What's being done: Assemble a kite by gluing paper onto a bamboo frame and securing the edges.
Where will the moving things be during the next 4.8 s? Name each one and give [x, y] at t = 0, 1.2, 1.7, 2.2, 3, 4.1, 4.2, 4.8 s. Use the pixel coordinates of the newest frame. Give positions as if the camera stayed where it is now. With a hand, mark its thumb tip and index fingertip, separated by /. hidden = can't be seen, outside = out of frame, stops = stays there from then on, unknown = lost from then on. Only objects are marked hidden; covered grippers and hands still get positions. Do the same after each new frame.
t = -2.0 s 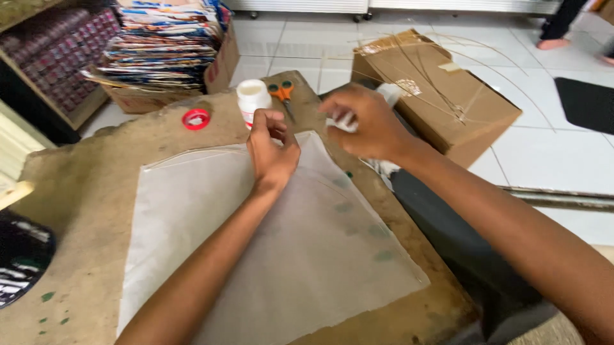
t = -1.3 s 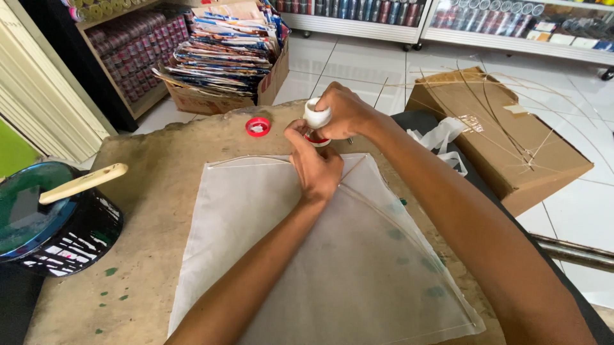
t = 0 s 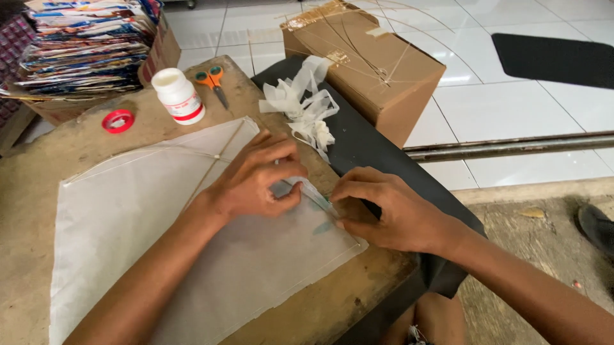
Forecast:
white paper kite with bamboo frame: [182, 240] [184, 243] [183, 244] [187, 245] [185, 247] [184, 248] [186, 248] [193, 260]
left hand: [303, 182]/[297, 181] [312, 205]/[322, 211] [304, 208]/[322, 211] [303, 207]/[325, 210] [305, 211]/[326, 210] [304, 211]/[326, 213] [306, 212]/[326, 215] [302, 183]/[326, 169]
right hand: [342, 220]/[328, 198] [355, 224]/[341, 220] [370, 226]/[333, 210] [398, 243]/[363, 245] [403, 247]/[406, 259] [397, 245]/[370, 246] [381, 240]/[345, 230] [357, 208]/[345, 196]

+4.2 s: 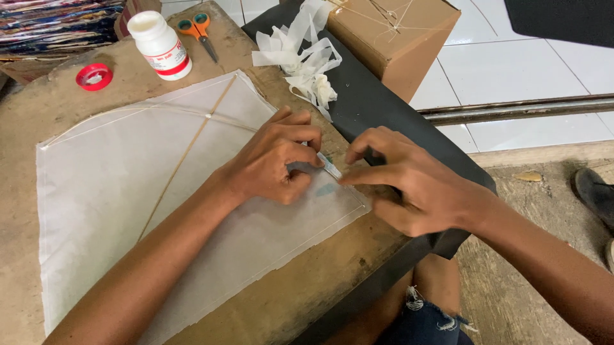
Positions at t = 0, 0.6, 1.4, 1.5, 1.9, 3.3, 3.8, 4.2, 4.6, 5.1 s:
white paper kite with bamboo frame: [166, 209] [175, 221] [195, 246] [192, 250] [175, 283] [162, 277] [147, 288] [155, 291] [162, 276] [161, 278]
left hand: [297, 170]/[318, 173] [292, 137]/[317, 120] [234, 141]/[240, 131] [233, 147]/[235, 137] [209, 167]/[218, 140] [202, 163]/[183, 128] [244, 164]/[237, 141] [244, 166]/[238, 138] [244, 154]/[242, 128] [254, 152]/[261, 123]
right hand: [378, 196]/[339, 186] [352, 162]/[338, 149] [319, 173]/[301, 155] [318, 172]/[300, 152] [291, 154]/[272, 141] [302, 161]/[276, 135] [298, 149]/[278, 131] [299, 146]/[277, 124] [306, 156]/[283, 131] [301, 153]/[282, 128]

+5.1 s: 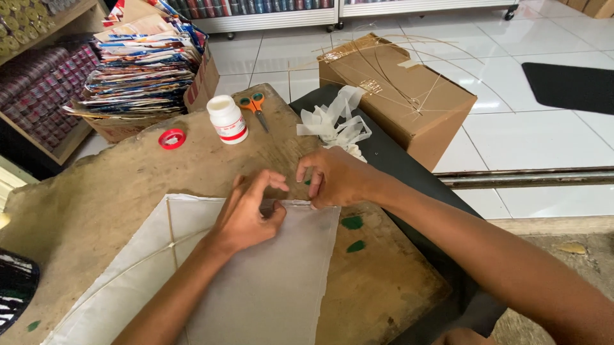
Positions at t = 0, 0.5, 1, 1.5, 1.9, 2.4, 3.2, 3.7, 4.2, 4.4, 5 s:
left hand: [277, 206]/[284, 183] [280, 205]/[290, 191] [283, 202]/[293, 195] [281, 203]/[290, 197] [286, 204]/[290, 196] [280, 205]/[285, 193] [277, 203]/[282, 195] [278, 203]/[281, 198] [278, 205]/[286, 199] stops
right hand: [315, 210]/[301, 188] [318, 205]/[304, 178] [316, 206]/[301, 180] [317, 207]/[300, 180] [317, 208]/[299, 182] [321, 207]/[304, 177] [323, 208]/[303, 178] [327, 208]/[300, 179] stops

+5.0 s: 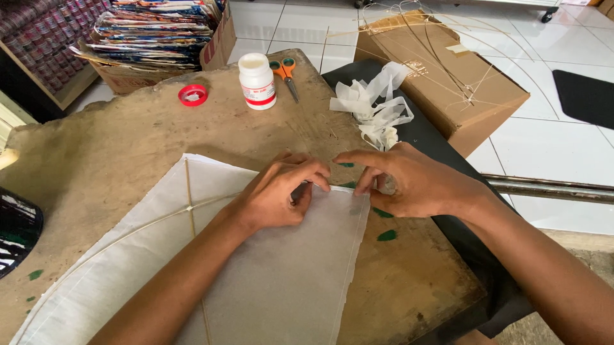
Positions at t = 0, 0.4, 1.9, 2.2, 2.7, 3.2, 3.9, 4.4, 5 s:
left hand: [311, 185]/[327, 182] [311, 185]/[325, 185] [311, 192]/[326, 184] [293, 173]/[308, 151] [269, 178]/[283, 163] [271, 183]/[281, 169] [274, 179]/[275, 177] stops
right hand: [373, 198]/[336, 162] [379, 197]/[339, 161] [351, 201]/[327, 145] [348, 198]/[326, 140] [350, 199]/[328, 140] [328, 199]/[310, 143] [313, 189]/[287, 150] stops

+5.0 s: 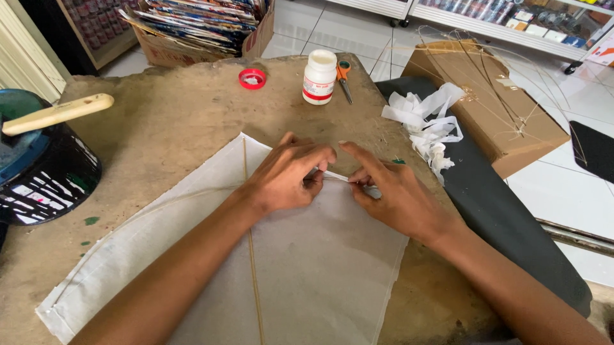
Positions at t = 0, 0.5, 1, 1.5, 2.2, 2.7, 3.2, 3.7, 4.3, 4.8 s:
left hand: [319, 173]/[323, 171] [317, 172]/[324, 169] [319, 177]/[326, 166] [325, 178]/[334, 173] [320, 177]/[334, 170] stops
right hand: [357, 188]/[343, 147] [364, 194]/[343, 147] [362, 199]/[350, 141] [364, 197]/[351, 136] [368, 196]/[350, 136] [366, 197]/[346, 140] [367, 194]/[348, 141] [376, 189]/[358, 140] [402, 196]/[371, 142] [367, 189]/[346, 139]

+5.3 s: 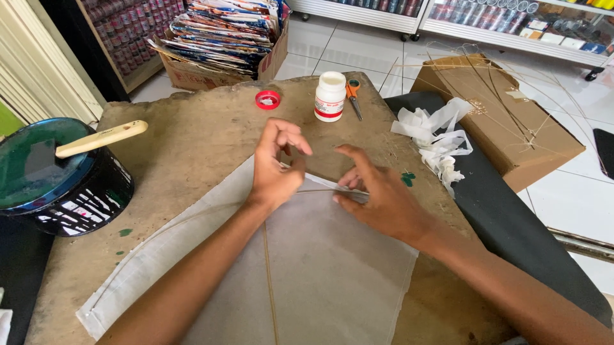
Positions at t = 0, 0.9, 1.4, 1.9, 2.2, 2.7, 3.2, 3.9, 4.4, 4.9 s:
left hand: [297, 158]/[298, 132] [265, 164]/[277, 147] [264, 163]/[275, 149] [267, 165]/[277, 153] [267, 163]/[277, 156] [269, 167]/[280, 169] [270, 167]/[279, 172] [271, 169]/[284, 173] [282, 181]/[296, 185] [279, 179]/[296, 183]
right hand: [340, 198]/[335, 150] [323, 195]/[320, 146] [324, 187]/[321, 145] [331, 187]/[319, 149] [333, 192]/[319, 149] [333, 192]/[318, 152] [332, 192]/[314, 157] [334, 197]/[302, 160] [360, 197]/[323, 157] [374, 206]/[323, 165]

